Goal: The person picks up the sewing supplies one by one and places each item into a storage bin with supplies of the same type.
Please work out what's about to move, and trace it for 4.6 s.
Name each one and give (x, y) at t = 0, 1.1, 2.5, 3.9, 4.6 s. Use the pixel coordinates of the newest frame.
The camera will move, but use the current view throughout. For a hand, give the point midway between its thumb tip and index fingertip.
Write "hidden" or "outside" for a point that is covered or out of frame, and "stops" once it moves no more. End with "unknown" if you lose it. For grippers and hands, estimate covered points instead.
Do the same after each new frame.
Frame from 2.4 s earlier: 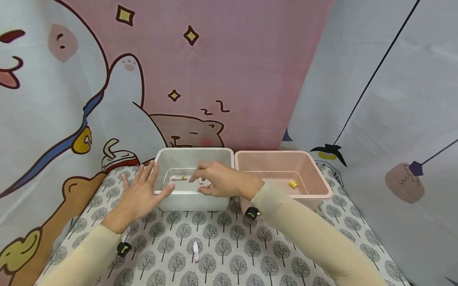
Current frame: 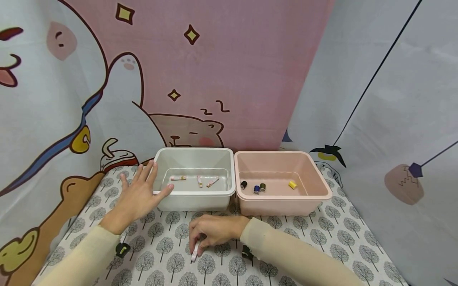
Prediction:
white and pale pink nail clipper: (195, 252) (194, 249) (192, 226) (196, 179) (200, 165)
right hand: (199, 256) (200, 254) (198, 230) (201, 182) (205, 168)

